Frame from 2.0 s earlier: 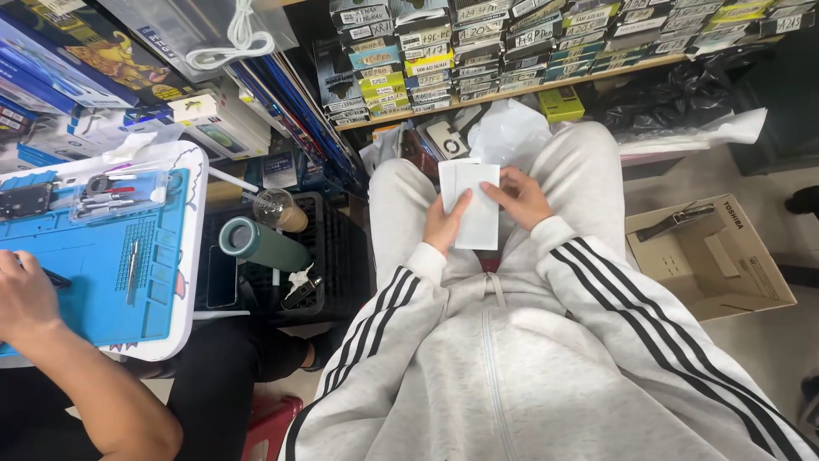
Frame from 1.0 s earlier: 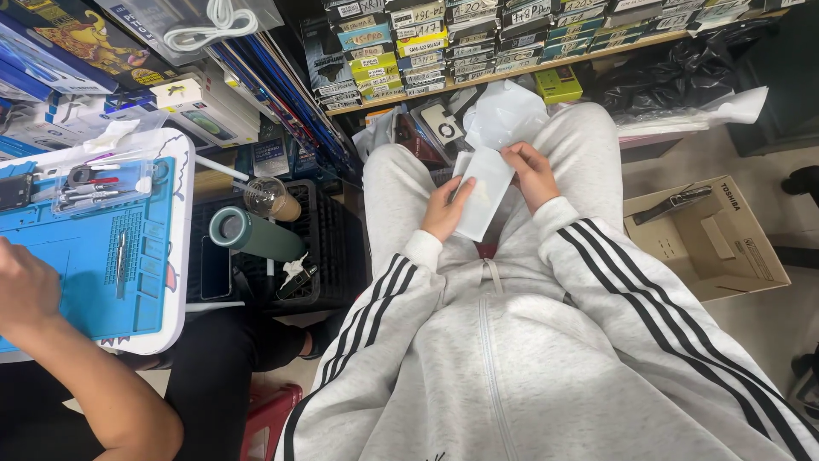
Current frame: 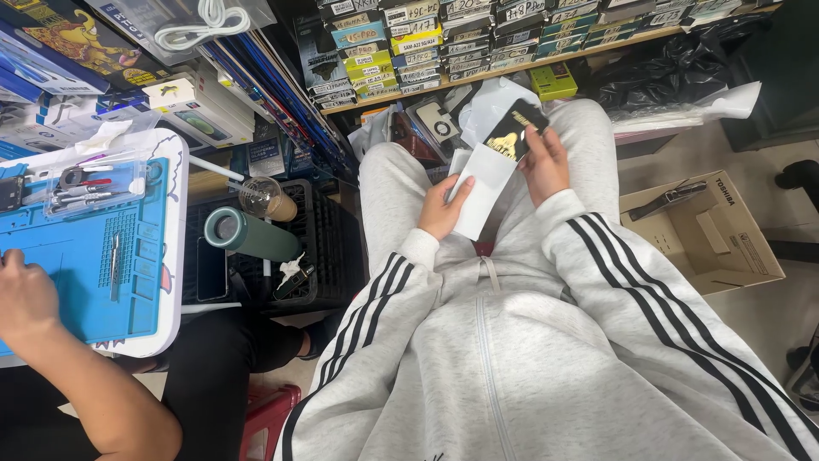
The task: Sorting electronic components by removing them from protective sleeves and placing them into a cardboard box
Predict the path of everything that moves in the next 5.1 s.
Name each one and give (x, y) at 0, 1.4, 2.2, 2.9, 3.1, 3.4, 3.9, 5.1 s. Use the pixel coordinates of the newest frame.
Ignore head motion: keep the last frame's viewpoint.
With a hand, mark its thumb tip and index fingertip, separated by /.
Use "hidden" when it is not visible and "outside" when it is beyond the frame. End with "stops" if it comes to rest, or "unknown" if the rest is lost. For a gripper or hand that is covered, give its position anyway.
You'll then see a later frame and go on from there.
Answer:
stack of white sleeved screen protectors: (458, 164) (444, 174) (445, 173) (447, 174) (447, 174) (448, 175) (448, 177) (433, 175)
white protective sleeve: (481, 192) (465, 201) (466, 201) (468, 203) (468, 203) (469, 206) (466, 204) (452, 200)
black screen protector with gold logo: (513, 134) (482, 148) (481, 148) (485, 151) (485, 151) (489, 155) (487, 151) (470, 144)
left hand: (476, 179)/(476, 190) (458, 169)/(459, 165) (458, 169)/(459, 164) (461, 173)/(460, 168) (461, 171)/(460, 166) (463, 174)/(463, 168) (458, 173)/(461, 167) (449, 172)/(443, 169)
right hand: (527, 126)/(524, 128) (485, 153)/(471, 140) (503, 138)/(510, 112) (507, 136)/(507, 114) (481, 157)/(474, 139) (490, 146)/(479, 131) (477, 160)/(461, 156) (485, 158)/(471, 153)

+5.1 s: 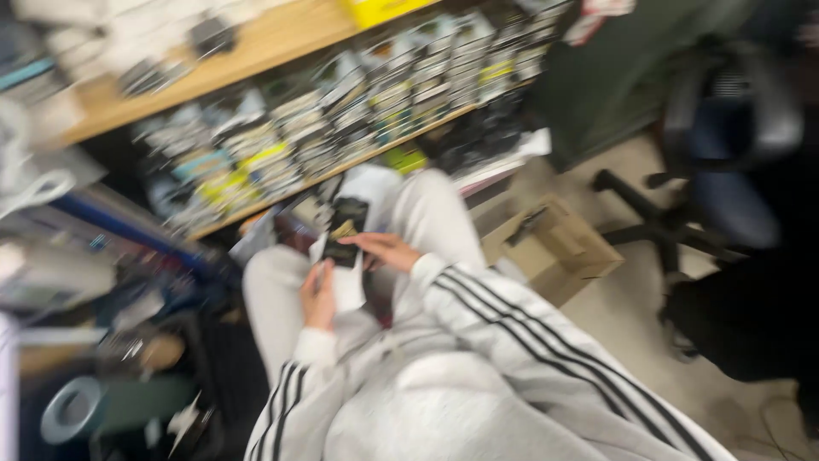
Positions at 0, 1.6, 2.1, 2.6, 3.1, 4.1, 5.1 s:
stack of white sleeved screen protectors: (320, 266) (327, 261) (328, 259) (330, 256) (324, 254) (340, 257) (340, 252)
white protective sleeve: (346, 284) (349, 287) (361, 287) (360, 274) (354, 269) (363, 279) (366, 277)
black screen protector with gold logo: (344, 230) (363, 232) (365, 231) (353, 223) (344, 218) (370, 228) (367, 226)
left hand: (333, 260)/(329, 258) (335, 264)/(335, 265) (347, 265)/(344, 262) (339, 250)/(342, 244) (331, 250)/(333, 245) (351, 253)/(349, 248) (353, 258)/(360, 257)
right hand: (360, 239)/(347, 238) (361, 249)/(344, 245) (351, 246)/(341, 243) (351, 243)/(338, 241) (352, 251)/(338, 251) (380, 205)/(380, 184) (372, 221)/(369, 216)

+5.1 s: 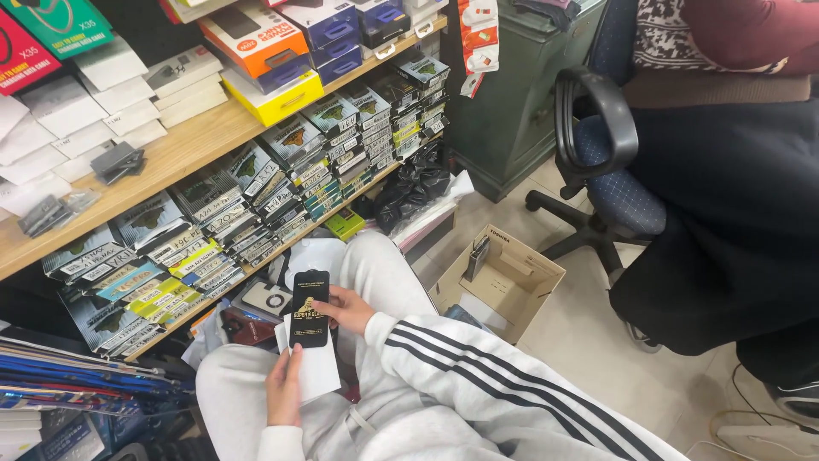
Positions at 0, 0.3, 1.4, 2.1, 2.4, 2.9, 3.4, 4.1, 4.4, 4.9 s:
stack of white sleeved screen protectors: (284, 343) (280, 343) (283, 340) (291, 348) (294, 351) (300, 357) (303, 341) (312, 335) (310, 338) (311, 346)
white protective sleeve: (316, 362) (320, 377) (315, 372) (316, 369) (319, 342) (398, 233) (506, 272) (502, 281) (494, 279) (482, 266)
black screen protector with gold logo: (308, 309) (303, 325) (303, 307) (298, 326) hidden hidden hidden hidden hidden hidden
left hand: (298, 346)/(307, 342) (286, 345)/(300, 341) (292, 344)/(304, 345) (295, 345)/(301, 342) (304, 346)/(305, 338) (284, 357)/(304, 339) (293, 331)/(312, 326) (303, 325)/(320, 322) (298, 332)/(315, 329) (298, 342)/(315, 339)
right hand: (312, 304)/(309, 298) (304, 319)/(295, 311) (309, 305)/(303, 299) (304, 330)/(298, 318) (316, 315)/(314, 300) (416, 215)/(413, 215) (519, 263)/(521, 263) (502, 285)/(508, 283) (502, 281)/(510, 280) (483, 272)/(490, 269)

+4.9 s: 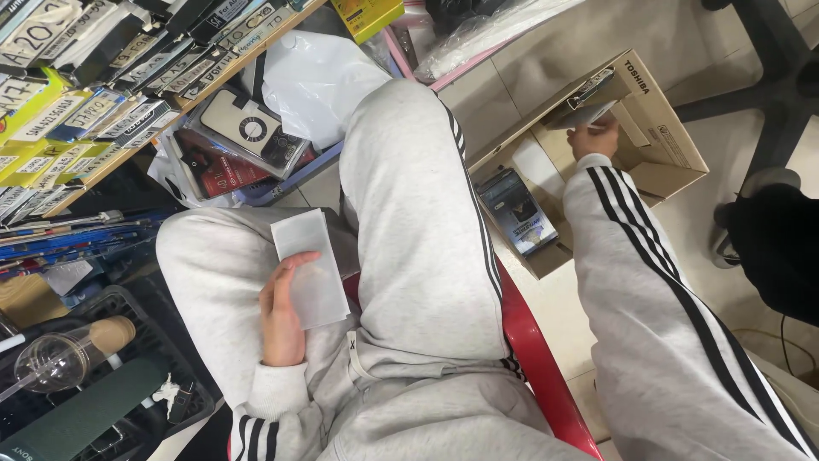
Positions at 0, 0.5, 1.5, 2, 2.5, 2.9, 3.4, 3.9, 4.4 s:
stack of white sleeved screen protectors: (311, 269) (309, 271) (297, 287) (295, 287) (301, 275) (300, 267) (280, 258) (276, 247) (267, 254)
white protective sleeve: hidden hidden hidden hidden hidden hidden (322, 245) (313, 249) (310, 258)
left hand: (292, 266)/(318, 255) (291, 269)/(319, 256) (276, 281)/(303, 268) (276, 279)/(306, 266) (281, 268)/(308, 254) (286, 263)/(285, 239) (292, 259)/(265, 228) (295, 257)/(296, 231) (291, 268)/(292, 243)

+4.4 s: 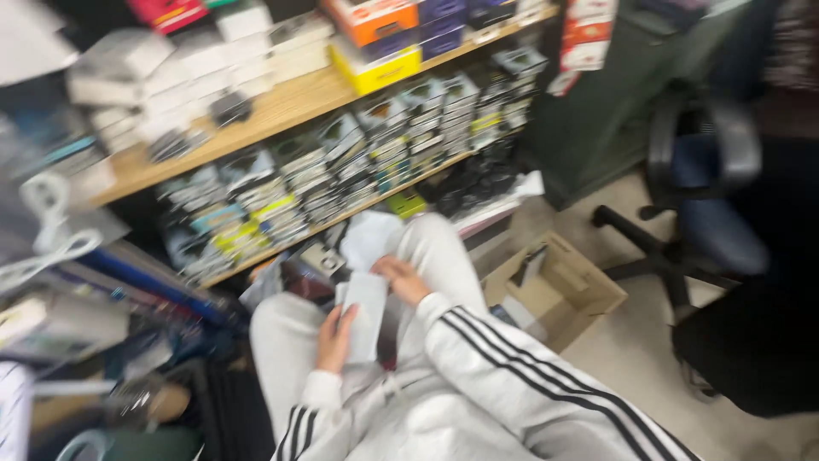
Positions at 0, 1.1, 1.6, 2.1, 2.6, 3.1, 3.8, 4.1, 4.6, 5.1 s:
black screen protector with gold logo: hidden (370, 262) (393, 246) (370, 274) (360, 276) (358, 274) (358, 274) (350, 275) (363, 277) (367, 279)
left hand: (357, 306)/(355, 302) (356, 303)/(363, 302) (362, 304)/(362, 303) (357, 298)/(359, 297) (345, 297)/(351, 296) (341, 299)/(347, 294) (343, 299)/(346, 294) (338, 300)/(341, 295) (347, 296)/(348, 293) (351, 296)/(353, 294)
right hand: (380, 264)/(375, 270) (375, 266)/(373, 269) (408, 241)/(406, 255) (375, 264)/(383, 251) (352, 297)/(339, 294) (351, 298)/(340, 292) (362, 276)/(357, 264) (354, 303)/(343, 293) (363, 277)/(363, 250) (370, 266)/(370, 243)

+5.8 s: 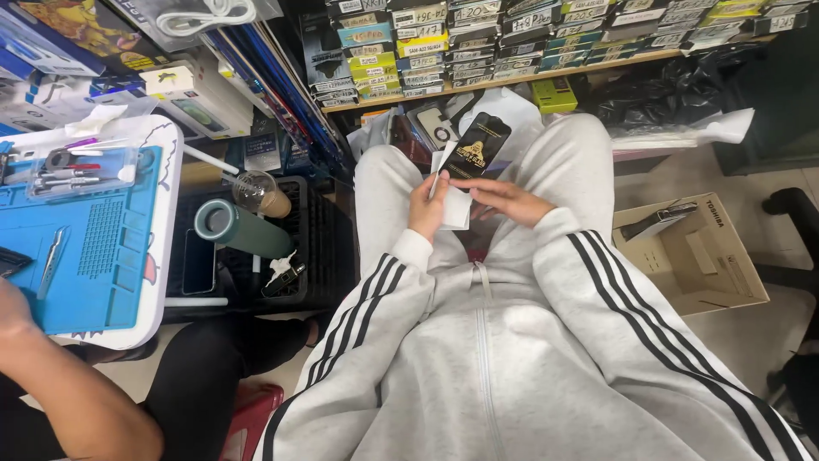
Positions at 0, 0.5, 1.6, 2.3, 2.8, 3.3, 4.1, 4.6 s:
black screen protector with gold logo: (473, 151) (485, 157) (475, 154) (472, 153) (479, 154) (484, 158) (488, 156) (481, 167)
left hand: (447, 172)/(456, 172) (462, 172)/(463, 171) (449, 171)/(454, 170) (449, 170)/(450, 167) (455, 171)/(455, 168) (460, 173)/(460, 171) (469, 180)/(464, 176) (467, 173)/(465, 179)
right hand: (471, 188)/(455, 182) (491, 160)/(495, 133) (474, 181)/(463, 162) (478, 172)/(470, 149) (501, 150)/(500, 128) (488, 160)/(481, 143) (498, 155)/(503, 150) (489, 167)/(490, 164)

